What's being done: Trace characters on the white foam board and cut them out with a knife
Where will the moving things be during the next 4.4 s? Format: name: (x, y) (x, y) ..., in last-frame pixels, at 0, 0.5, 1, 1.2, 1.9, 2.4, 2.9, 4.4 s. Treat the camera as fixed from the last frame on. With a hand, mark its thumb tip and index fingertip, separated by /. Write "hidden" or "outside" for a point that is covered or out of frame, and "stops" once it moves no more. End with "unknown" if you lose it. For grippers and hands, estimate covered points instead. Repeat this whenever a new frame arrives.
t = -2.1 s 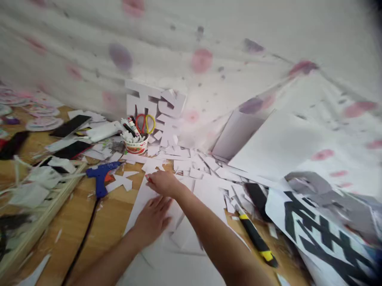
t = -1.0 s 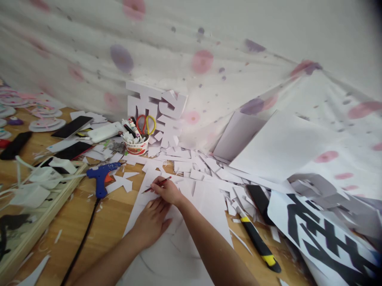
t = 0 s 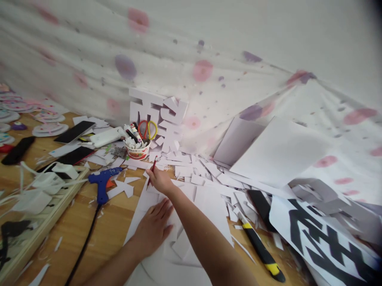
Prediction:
red pencil: (152, 172) (144, 174) (144, 174) (144, 174) (148, 169) (152, 167) (154, 168) (165, 168)
right hand: (146, 170)/(150, 174) (137, 172)/(143, 175) (137, 173)/(142, 176) (137, 172)/(142, 175) (142, 166)/(147, 169) (147, 165)/(149, 169) (149, 166)/(152, 170) (161, 166)/(163, 170)

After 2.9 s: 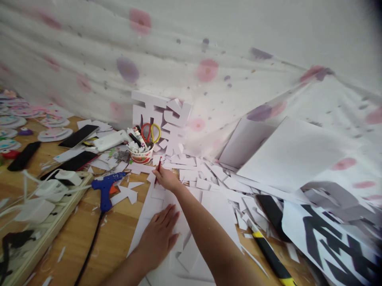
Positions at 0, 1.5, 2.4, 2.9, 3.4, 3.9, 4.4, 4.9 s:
red pencil: (158, 172) (169, 172) (178, 168) (174, 192) (161, 196) (143, 192) stops
right hand: (153, 170)/(156, 175) (165, 171)/(167, 175) (174, 167)/(174, 169) (168, 194)/(169, 195) (158, 194)/(158, 197) (138, 194)/(142, 193) (136, 197)/(142, 197) (136, 197)/(142, 197)

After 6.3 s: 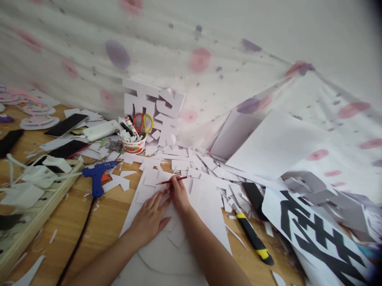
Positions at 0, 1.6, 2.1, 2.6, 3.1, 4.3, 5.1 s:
red pencil: (172, 180) (147, 205) (147, 211) (148, 210) (148, 211) (149, 204) (165, 186)
left hand: (169, 216)/(170, 199) (161, 221)/(165, 212) unknown
right hand: (174, 176)/(171, 181) (144, 208)/(140, 208) (143, 214)/(140, 215) (145, 213)/(140, 211) (146, 214)/(143, 215) (148, 206)/(150, 207) (162, 183)/(159, 187)

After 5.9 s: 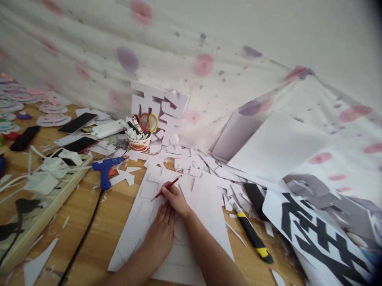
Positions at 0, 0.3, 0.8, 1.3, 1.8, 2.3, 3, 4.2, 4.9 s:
red pencil: (166, 188) (167, 188) (166, 189) (165, 190) (156, 199) (152, 203) (156, 189) (158, 205) (156, 207)
left hand: (168, 224)/(175, 208) (168, 224)/(175, 206) (173, 224)/(175, 207) (175, 223)/(175, 206) (174, 223)/(174, 211) (174, 223)/(174, 213) (173, 223)/(175, 206) (172, 224)/(175, 218) (171, 224)/(177, 216)
right hand: (162, 187)/(163, 190) (163, 188)/(163, 192) (162, 189)/(162, 192) (159, 192)/(162, 194) (151, 206)/(154, 207) (149, 212)/(151, 211) (153, 197)/(155, 197) (154, 212)/(155, 213) (151, 214)/(152, 216)

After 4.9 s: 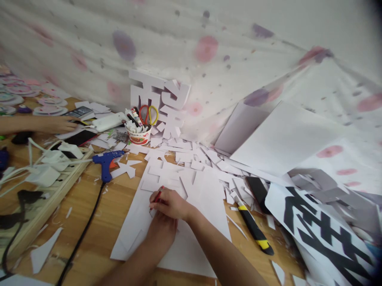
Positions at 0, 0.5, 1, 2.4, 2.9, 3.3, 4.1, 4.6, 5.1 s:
red pencil: (156, 199) (167, 193) (170, 186) (168, 184) (161, 186) (160, 186) (166, 186) (166, 182) (147, 186)
left hand: (171, 216)/(177, 208) (173, 214)/(177, 201) (175, 214)/(176, 200) (168, 225)/(160, 202) (168, 224)/(158, 200) stops
right hand: (151, 207)/(151, 208) (159, 198)/(159, 200) (163, 187)/(161, 191) (163, 184)/(161, 186) (154, 188)/(152, 189) (154, 189)/(151, 190) (161, 190)/(160, 193) (159, 185)/(159, 189) (140, 190)/(142, 192)

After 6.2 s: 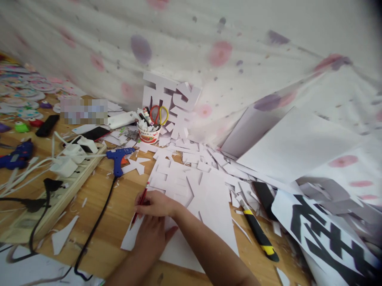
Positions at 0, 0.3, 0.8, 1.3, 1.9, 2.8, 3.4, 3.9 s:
red pencil: (138, 208) (139, 207) (138, 206) (149, 190) (154, 178) (147, 185) (152, 174) (164, 170)
left hand: (175, 225)/(162, 212) (174, 224)/(163, 211) (174, 223)/(164, 208) (174, 223)/(165, 199) stops
right hand: (134, 211)/(138, 211) (135, 210)/(138, 210) (136, 209)/(139, 211) (147, 193)/(149, 193) (153, 181)/(154, 182) (145, 189)/(149, 190) (151, 178)/(152, 178) (161, 168)/(163, 170)

